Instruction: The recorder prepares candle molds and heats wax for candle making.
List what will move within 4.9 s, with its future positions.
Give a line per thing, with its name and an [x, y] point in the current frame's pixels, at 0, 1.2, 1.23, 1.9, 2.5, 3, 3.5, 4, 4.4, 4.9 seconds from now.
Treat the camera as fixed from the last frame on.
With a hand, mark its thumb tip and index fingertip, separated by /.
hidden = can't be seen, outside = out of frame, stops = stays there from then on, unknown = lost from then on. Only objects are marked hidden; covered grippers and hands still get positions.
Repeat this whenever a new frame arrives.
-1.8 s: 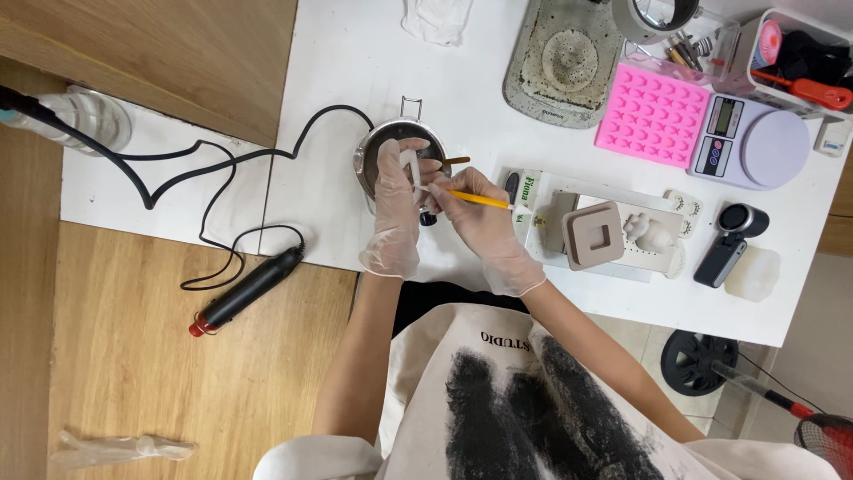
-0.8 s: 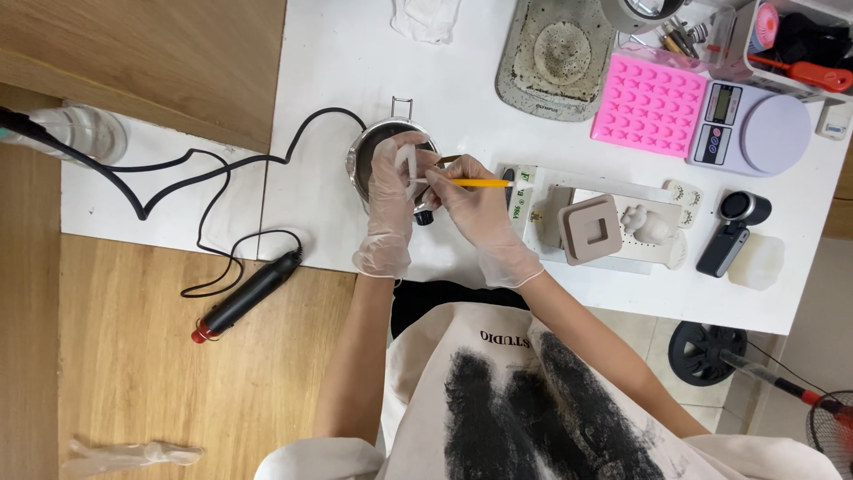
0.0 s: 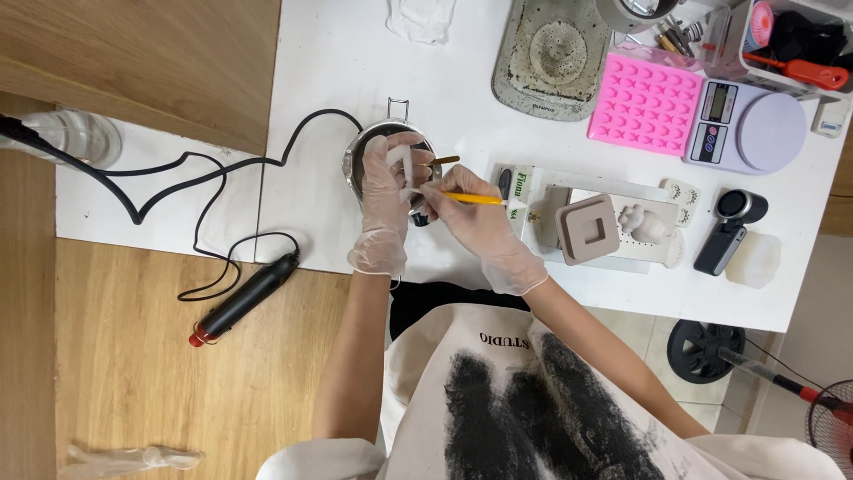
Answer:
white square wax frame: [400, 169] [385, 164] [384, 163] [391, 174] [388, 169] [389, 174] [396, 176] [401, 181] stops
yellow craft knife: [471, 197] [506, 171] [505, 170] [461, 200] [467, 179] [473, 173] [459, 170] [454, 184] stops
left hand: [375, 136]/[414, 140] [345, 133]/[385, 121] [345, 134]/[385, 121] [354, 139]/[400, 137] [347, 133]/[392, 136] [354, 131]/[397, 134] [372, 132]/[411, 142] [379, 138]/[411, 148] stops
right hand: [428, 189]/[440, 198] [458, 158]/[466, 170] [457, 158]/[466, 170] [421, 189]/[427, 186] [429, 172]/[435, 171] [434, 167]/[443, 173] [421, 175]/[427, 175] [415, 187]/[425, 184] stops

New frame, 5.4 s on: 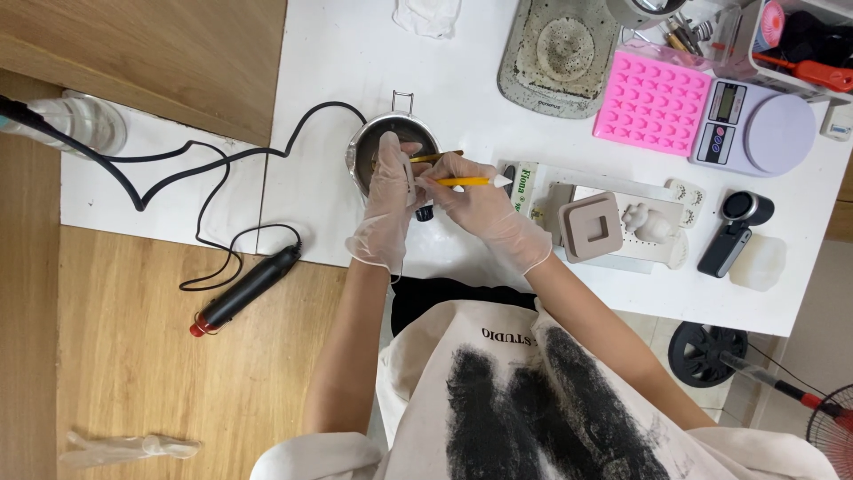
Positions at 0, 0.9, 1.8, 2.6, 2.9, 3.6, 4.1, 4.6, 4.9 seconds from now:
white square wax frame: [407, 177] [408, 173] [409, 174] [396, 169] [402, 172] [402, 175] [401, 171] [397, 167] [392, 167]
yellow craft knife: [460, 181] [462, 176] [464, 178] [476, 197] [469, 203] [463, 208] [469, 192] [466, 184] [471, 184]
left hand: [384, 134]/[416, 146] [385, 134]/[420, 145] [384, 135]/[419, 146] [360, 126]/[408, 134] [364, 133]/[415, 143] [368, 132]/[414, 146] [368, 130]/[415, 142] [356, 128]/[407, 138] [355, 124]/[402, 135]

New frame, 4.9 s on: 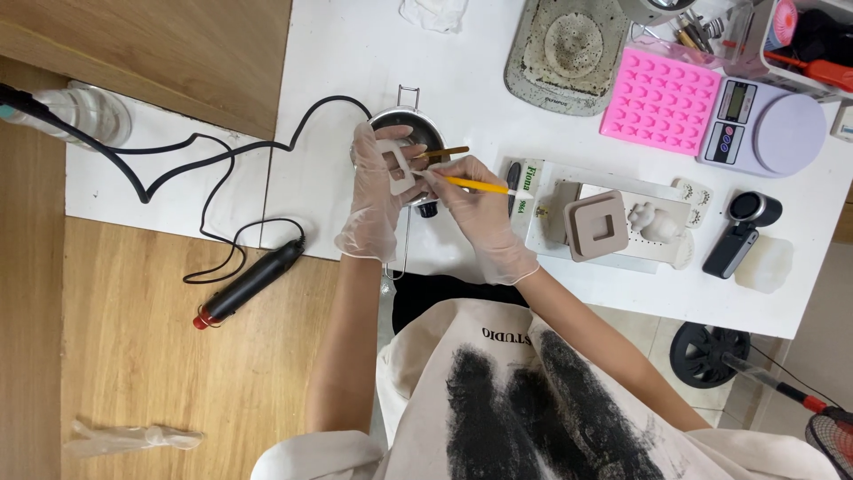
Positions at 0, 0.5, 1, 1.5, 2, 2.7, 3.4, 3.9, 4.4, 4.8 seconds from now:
white square wax frame: [395, 165] [386, 159] [383, 164] [384, 166] [389, 168] [380, 154] [393, 165] stops
yellow craft knife: [473, 184] [476, 180] [480, 170] [471, 169] [463, 172] [467, 182] [463, 170] stops
left hand: [358, 122]/[404, 133] [350, 123]/[398, 106] [348, 137]/[392, 111] [342, 132]/[391, 113] [345, 132]/[396, 120] [334, 119]/[392, 109] [353, 126]/[407, 121] [356, 127]/[409, 121] stops
right hand: [435, 177]/[440, 176] [438, 174]/[446, 174] [444, 161]/[450, 160] [430, 163]/[438, 171] [421, 170]/[429, 177] [419, 178]/[428, 185] [421, 170]/[428, 178] [420, 164]/[431, 176] stops

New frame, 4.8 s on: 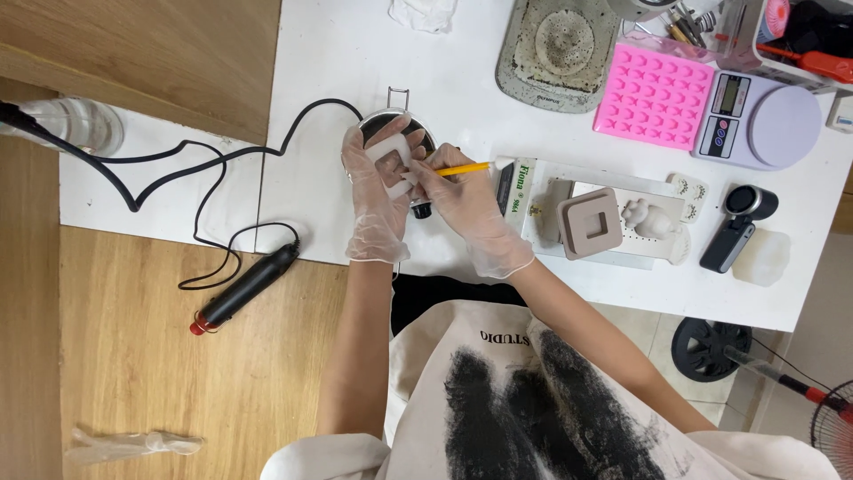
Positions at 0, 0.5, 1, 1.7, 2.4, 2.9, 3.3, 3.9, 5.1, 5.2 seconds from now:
white square wax frame: [391, 165] [387, 164] [385, 162] [389, 154] [392, 155] [398, 158] [412, 170] [406, 163] [412, 168] [421, 161]
yellow craft knife: [458, 169] [456, 171] [457, 170] [469, 165] [483, 173] [484, 151] [484, 136] [476, 143] [445, 193] [450, 178]
left hand: [348, 130]/[405, 121] [340, 129]/[400, 119] [339, 126]/[398, 116] [339, 118]/[392, 105] [337, 138]/[377, 101] [357, 138]/[375, 115] [397, 143]/[403, 133] [391, 140]/[397, 138] [344, 130]/[398, 123] [351, 130]/[393, 127]
right hand: [414, 166]/[429, 178] [414, 166]/[427, 177] [415, 164]/[425, 176] [421, 156]/[431, 169] [434, 155]/[439, 152] [425, 153]/[436, 142] [430, 157]/[436, 143] [421, 158]/[432, 144] [435, 169]/[439, 153] [440, 163]/[444, 147]

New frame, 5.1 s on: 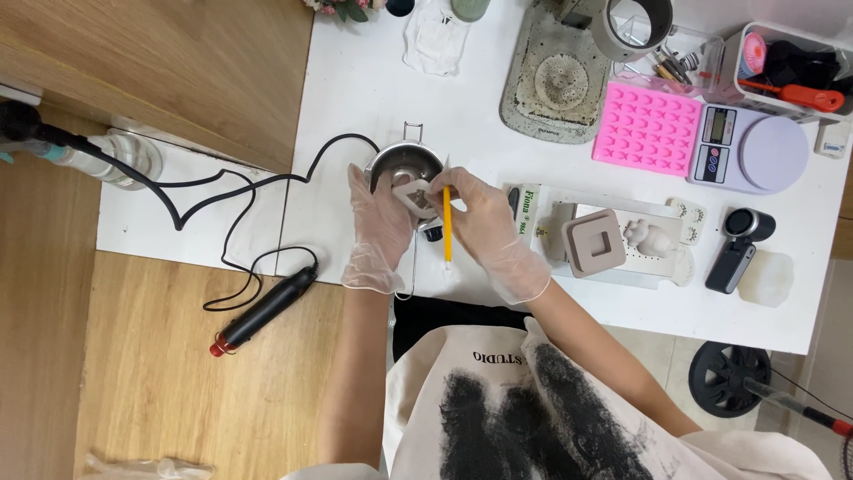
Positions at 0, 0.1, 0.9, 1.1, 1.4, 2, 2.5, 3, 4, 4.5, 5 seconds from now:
white square wax frame: [416, 199] [424, 191] [414, 194] [416, 186] [413, 189] [422, 187] [430, 188] [437, 185] [421, 201] stops
yellow craft knife: [446, 220] [451, 206] [448, 201] [453, 197] [444, 199] [452, 193] [463, 201] [471, 204] [466, 184] [461, 191] [464, 178]
left hand: [355, 167]/[403, 160] [360, 166]/[399, 163] [363, 170]/[408, 163] [360, 168]/[408, 161] [358, 168]/[406, 162] [361, 169]/[403, 165] [398, 176]/[398, 161] [377, 159]/[410, 165] [409, 183]/[415, 178] [409, 182]/[409, 171] [400, 193]/[404, 176]
right hand: [436, 198]/[440, 184] [441, 193]/[445, 178] [425, 187]/[437, 176] [435, 180]/[442, 167] [432, 179]/[440, 166] [431, 180]/[442, 170] [447, 183]/[459, 176] [456, 185]/[464, 174] [435, 175]/[445, 166] [433, 183]/[438, 173] [428, 171]/[436, 168]

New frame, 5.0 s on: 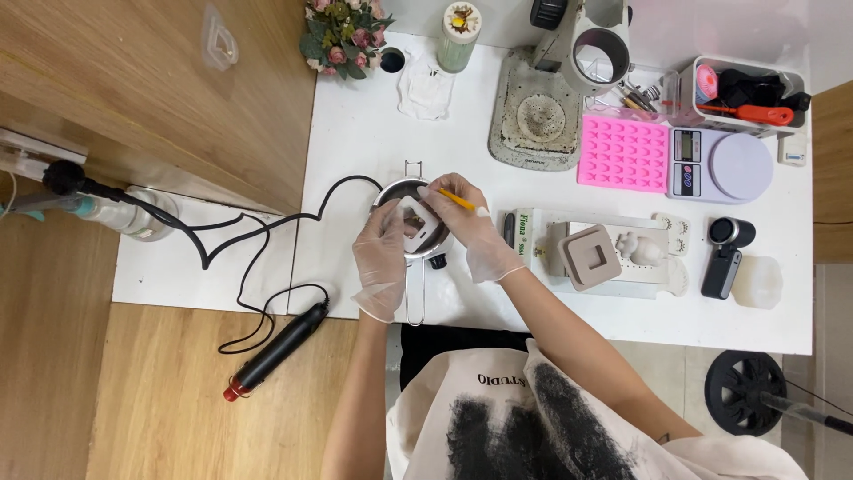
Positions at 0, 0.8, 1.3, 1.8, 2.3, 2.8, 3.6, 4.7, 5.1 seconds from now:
white square wax frame: [414, 224] [407, 219] [481, 204] [590, 251] [560, 256] [571, 250] stops
yellow craft knife: [456, 200] [471, 207] [599, 291] [697, 293] [652, 276] [632, 257] [645, 243] [607, 249] [613, 245]
white cat figurine: [640, 249] [640, 249] [640, 249] [640, 249] [640, 249] [615, 246] [620, 237] [601, 238] [602, 237]
left hand: [399, 216]/[401, 201] [389, 212]/[398, 209] [451, 199]/[462, 181] [563, 239]/[568, 208] [556, 255]/[558, 231] [568, 247]/[570, 222] [584, 273]/[569, 224] stops
right hand: [422, 196]/[429, 193] [442, 199]/[448, 193] [581, 243]/[552, 249] [672, 278]/[705, 273] [626, 272]/[650, 228] [607, 272]/[633, 220] [623, 255]/[655, 229] [604, 257]/[601, 225] [607, 255]/[611, 225]

